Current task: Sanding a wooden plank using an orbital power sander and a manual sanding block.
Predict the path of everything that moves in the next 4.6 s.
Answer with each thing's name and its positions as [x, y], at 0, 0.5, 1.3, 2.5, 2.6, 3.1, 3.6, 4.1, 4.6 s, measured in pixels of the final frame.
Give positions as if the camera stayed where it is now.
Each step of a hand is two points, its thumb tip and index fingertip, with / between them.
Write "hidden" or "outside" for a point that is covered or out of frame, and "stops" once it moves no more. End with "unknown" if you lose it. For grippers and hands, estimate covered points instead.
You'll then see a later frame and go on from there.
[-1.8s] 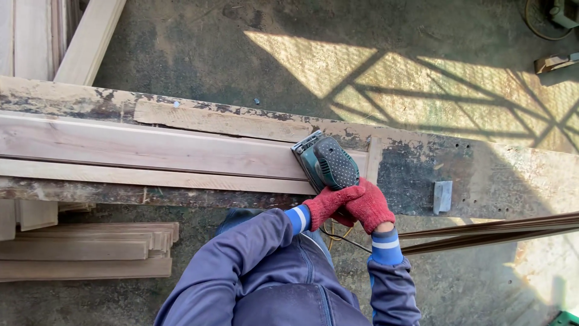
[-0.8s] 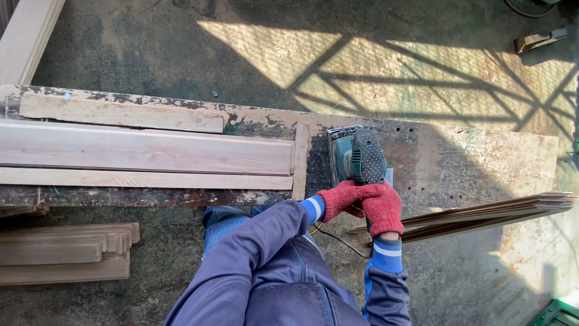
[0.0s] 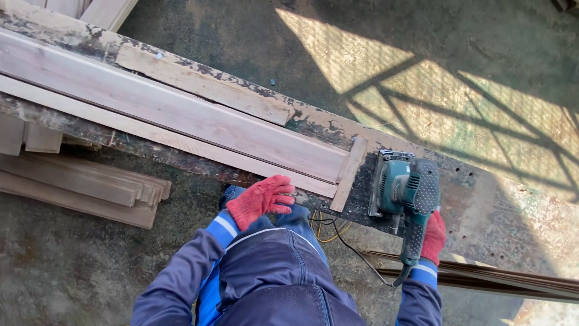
teal orbital power sander: [409, 188] [427, 141] stops
pale blue sanding block: [396, 184] [376, 176] [262, 116] [247, 119] [285, 112] [313, 125] [287, 107] [282, 118] [272, 116]
left hand: [280, 178]/[289, 182] [137, 111]/[121, 100] [128, 84]/[103, 60] [129, 86]/[106, 63] [129, 86]/[106, 63] [128, 86]/[105, 64] [126, 84]/[102, 62] [128, 83]/[104, 60] [114, 81]/[93, 62]
right hand: [418, 213]/[425, 207] [370, 182]/[372, 165] [250, 118]/[258, 100] [239, 124]/[241, 104] [269, 119]/[274, 102] [291, 120]/[309, 113] [267, 111]/[273, 100] [260, 123]/[276, 110] [246, 115]/[272, 106]

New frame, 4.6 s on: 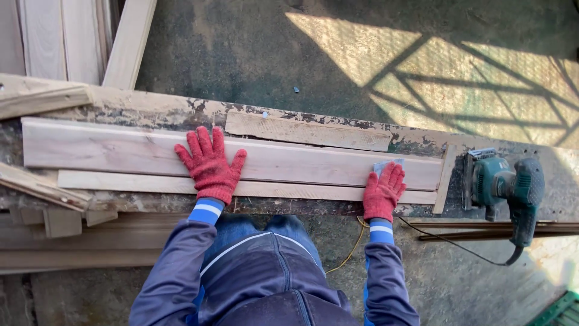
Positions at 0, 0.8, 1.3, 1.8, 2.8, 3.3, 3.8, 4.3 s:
pale blue sanding block: [387, 171] [331, 163] [350, 163] [296, 163] [296, 186] [335, 187] [339, 186] [315, 182]
left hand: [244, 151]/[217, 130] [205, 143]/[182, 119] [204, 143]/[181, 119] [205, 143]/[184, 119] [208, 140]/[186, 115] stops
right hand: [363, 172]/[385, 161] [308, 168]/[325, 155] [324, 165]/[344, 152] [270, 170]/[291, 152] [277, 197]/[293, 177] [310, 194]/[327, 181] [315, 191]/[329, 180] [287, 186]/[298, 174]

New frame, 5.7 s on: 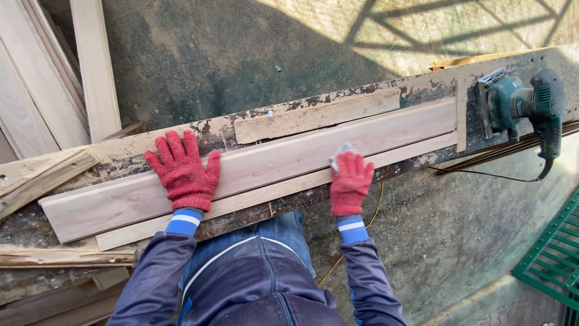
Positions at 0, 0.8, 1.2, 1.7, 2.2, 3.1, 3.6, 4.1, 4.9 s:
pale blue sanding block: [346, 158] [354, 154] [285, 163] [267, 161] [311, 167] [313, 153] [401, 133] [442, 129] [433, 144]
left hand: [218, 153]/[189, 134] [216, 152]/[187, 134] [217, 154]/[188, 135] [219, 153]/[190, 134] [216, 153]/[187, 134] [219, 158]/[189, 136] [328, 145]/[307, 121] [337, 142]/[311, 121] [338, 139]/[312, 119]
right hand: [324, 170]/[332, 157] [334, 161]/[343, 151] [270, 173]/[275, 154] [254, 178]/[263, 151] [300, 178]/[306, 160] [300, 165]/[312, 145] [374, 146]/[394, 129] [411, 138]/[431, 123] [411, 160]/[426, 139]

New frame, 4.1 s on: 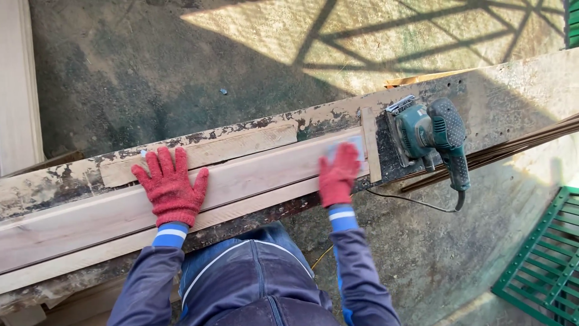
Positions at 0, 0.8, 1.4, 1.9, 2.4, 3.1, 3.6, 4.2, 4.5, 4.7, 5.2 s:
pale blue sanding block: [346, 151] [334, 168] [355, 165] [317, 160] [332, 144] [278, 172] [266, 175] [239, 175] [337, 149] [277, 171] [204, 193]
left hand: [209, 172]/[181, 150] [210, 170]/[182, 149] [211, 169]/[184, 149] [213, 169]/[185, 148] [213, 170]/[187, 149] [212, 168]/[185, 147] [212, 168]/[185, 148] [212, 165]/[187, 143] [214, 165]/[189, 141] [220, 164]/[195, 141] outside
right hand: [313, 162]/[336, 145] [311, 186]/[328, 163] [321, 176]/[344, 157] [285, 180]/[308, 154] [299, 161]/[322, 139] [261, 200]/[274, 164] [257, 202]/[266, 168] [232, 210]/[234, 171] [311, 167]/[331, 141] [261, 196]/[270, 165] [199, 227]/[193, 194]

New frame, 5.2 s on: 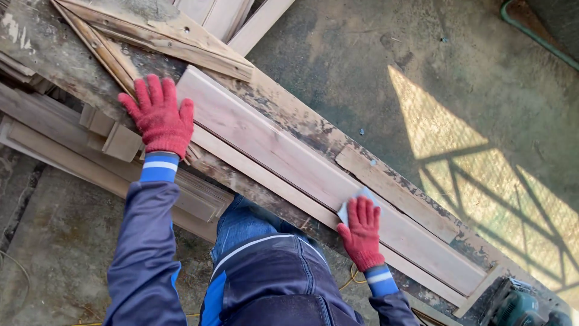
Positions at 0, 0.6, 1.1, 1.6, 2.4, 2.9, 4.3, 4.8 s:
pale blue sanding block: [359, 206] [287, 154] [292, 161] [243, 124] [227, 112] [283, 140] [234, 124] [328, 167]
left hand: [196, 103]/[170, 81] [187, 98]/[168, 81] [186, 100]/[173, 85] [181, 118]/[180, 91] [180, 108]/[170, 88] [183, 111]/[182, 96] [210, 129]/[201, 122] [179, 115]/[187, 100]
right hand: [333, 226]/[347, 199] [269, 186]/[280, 152] [272, 196]/[283, 157] [222, 160]/[233, 124] [196, 143]/[216, 110] [255, 156]/[277, 132] [205, 145]/[227, 116] [304, 162]/[331, 153]

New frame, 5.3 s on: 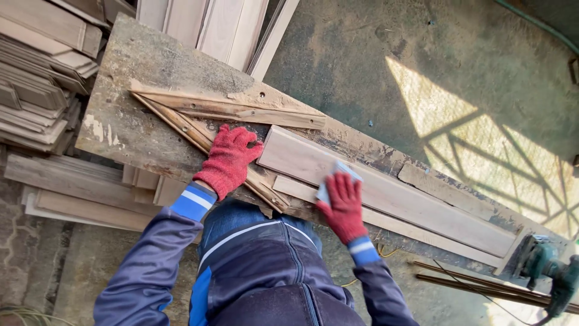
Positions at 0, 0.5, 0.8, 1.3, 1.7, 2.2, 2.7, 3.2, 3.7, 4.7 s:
pale blue sanding block: [338, 182] [282, 168] [300, 174] [324, 178] [344, 170] [300, 162] [358, 187] [433, 229] [459, 233] [417, 203]
left hand: [242, 158]/[262, 147] [242, 158]/[263, 148] [242, 159]/[262, 148] [245, 155]/[265, 144] [241, 155]/[261, 141] [243, 154]/[264, 143] [240, 155]/[257, 143] [348, 179]/[334, 157] [355, 181]/[345, 158] [358, 179]/[348, 157]
right hand: [311, 207]/[324, 178] [260, 200]/[266, 163] [271, 202]/[279, 168] [290, 203]/[304, 171] [318, 185]/[336, 161] [279, 187]/[291, 155] [333, 199]/[353, 180] [411, 222]/[430, 216] [438, 228]/[451, 219] [395, 219]/[408, 196]

